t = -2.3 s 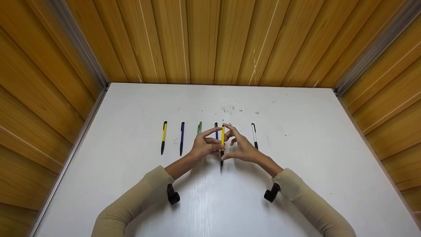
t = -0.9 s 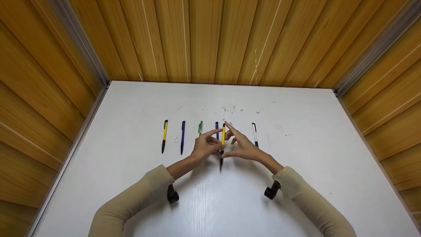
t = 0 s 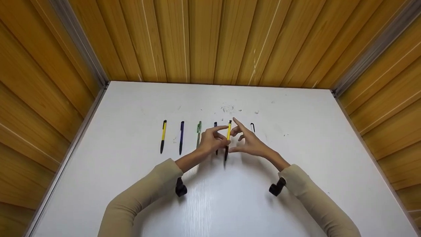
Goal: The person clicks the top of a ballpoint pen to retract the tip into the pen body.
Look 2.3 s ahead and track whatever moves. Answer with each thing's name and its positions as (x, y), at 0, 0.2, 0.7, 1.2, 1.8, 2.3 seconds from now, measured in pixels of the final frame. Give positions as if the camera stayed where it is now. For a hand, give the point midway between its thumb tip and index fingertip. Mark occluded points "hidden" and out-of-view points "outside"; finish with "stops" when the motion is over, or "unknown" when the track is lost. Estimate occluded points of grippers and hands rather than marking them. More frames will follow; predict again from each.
yellow and black ballpoint pen: (228, 140) (229, 138) (232, 134) (234, 141) (233, 141) (237, 142)
right hand: (234, 136) (241, 134) (257, 127) (265, 128) (271, 132) (275, 134)

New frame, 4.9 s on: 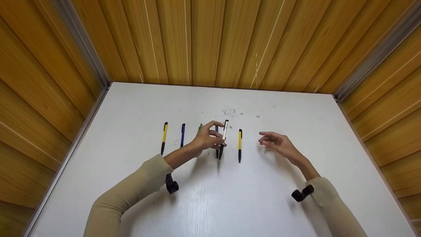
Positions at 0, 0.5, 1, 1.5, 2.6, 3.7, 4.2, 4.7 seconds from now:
right hand: (265, 141) (245, 139) (230, 139) (225, 140) stops

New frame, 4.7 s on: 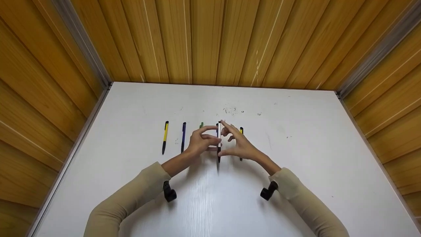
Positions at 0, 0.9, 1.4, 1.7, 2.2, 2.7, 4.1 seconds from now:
white and black ballpoint pen: (219, 142) (220, 143) (219, 142) (220, 142) (221, 143) (221, 140) (230, 141)
left hand: (222, 136) (223, 136) (223, 135) (223, 136) (224, 137) (223, 135) (235, 137)
right hand: (224, 139) (224, 139) (223, 139) (224, 139) (224, 140) (224, 137) (234, 139)

